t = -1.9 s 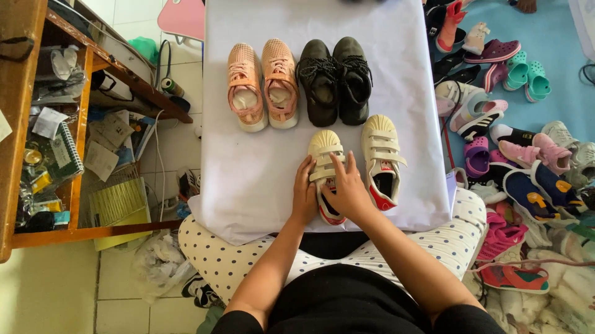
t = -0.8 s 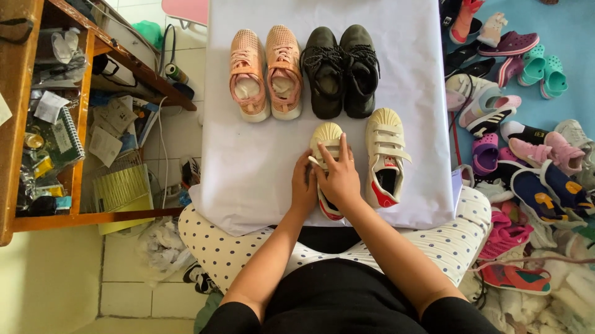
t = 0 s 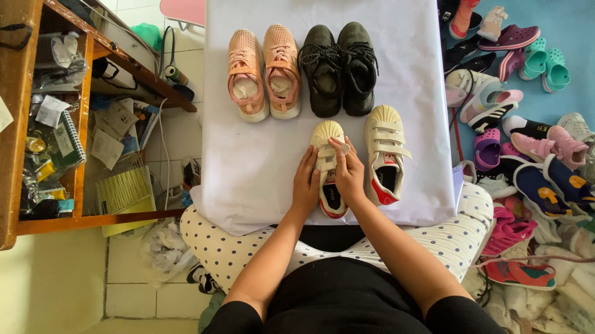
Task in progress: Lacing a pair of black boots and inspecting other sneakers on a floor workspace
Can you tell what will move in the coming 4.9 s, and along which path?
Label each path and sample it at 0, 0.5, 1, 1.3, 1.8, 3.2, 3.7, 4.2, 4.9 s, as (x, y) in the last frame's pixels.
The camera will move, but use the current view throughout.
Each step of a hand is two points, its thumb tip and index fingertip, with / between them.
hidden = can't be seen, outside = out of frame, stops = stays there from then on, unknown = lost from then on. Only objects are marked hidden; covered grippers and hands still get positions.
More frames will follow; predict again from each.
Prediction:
right hand: (340, 148)/(329, 137) (350, 149)/(342, 135) (360, 149)/(352, 136) (344, 149)/(343, 135) (339, 147)/(337, 132) (355, 149)/(352, 135) (358, 171)/(367, 161) (323, 164)/(318, 147) (321, 160)/(330, 142)

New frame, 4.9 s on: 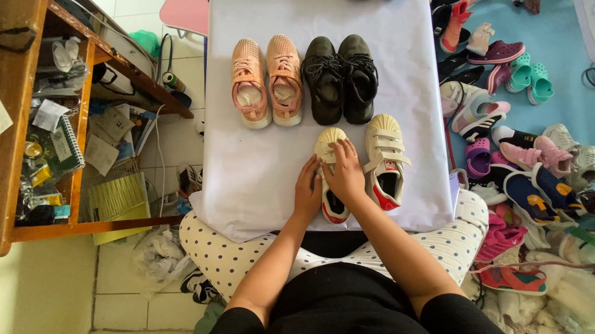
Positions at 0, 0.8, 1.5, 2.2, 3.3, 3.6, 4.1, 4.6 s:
right hand: (322, 165)/(330, 147) (318, 161)/(333, 156) (327, 153)/(333, 156) (317, 164)/(337, 161) (344, 149)/(338, 153) (334, 151)/(337, 143) (334, 153)/(333, 134) (350, 148)/(345, 130)

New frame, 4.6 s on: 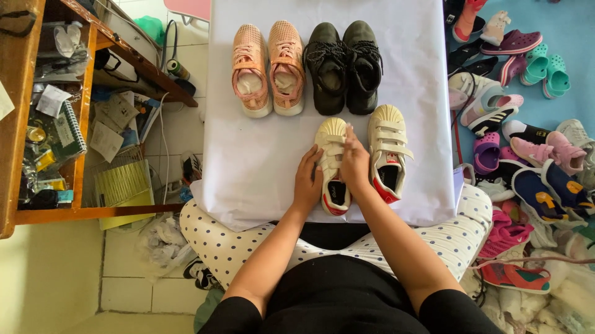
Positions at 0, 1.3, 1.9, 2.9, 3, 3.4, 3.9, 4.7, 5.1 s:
right hand: (350, 139)/(346, 122) (357, 142)/(363, 123) (317, 167)/(307, 161) (319, 139)/(340, 118) (321, 137)/(339, 117) (329, 134)/(329, 121) (347, 130)/(338, 121) (329, 137)/(339, 118) (339, 134)/(344, 118)

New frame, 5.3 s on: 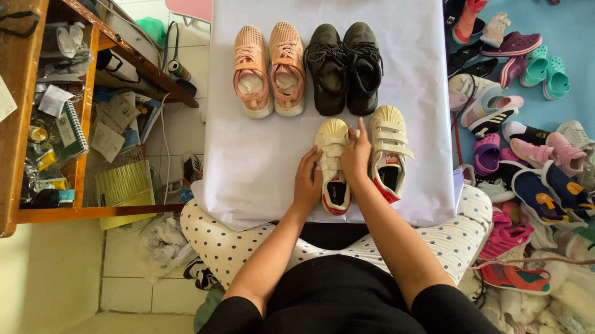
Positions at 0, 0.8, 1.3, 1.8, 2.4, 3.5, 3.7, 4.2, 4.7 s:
cream velcro sneaker with red heel: (389, 154) (389, 154) (390, 156) (388, 157) (393, 151) (405, 161) stops
left hand: (318, 166)/(323, 151) (317, 168)/(322, 151) (321, 163)/(325, 148) (362, 164)/(349, 136) (352, 169)/(359, 133) (355, 162)/(355, 151) (351, 162)/(351, 158) (347, 174)/(345, 163) (341, 178)/(343, 168)
right hand: (355, 134)/(362, 118) (386, 135)/(385, 120) (396, 148)/(410, 138) (388, 149)/(403, 138) (397, 148)/(410, 138) (352, 157)/(348, 135) (352, 178)/(352, 149) (343, 190)/(350, 164) (347, 189)/(359, 172)

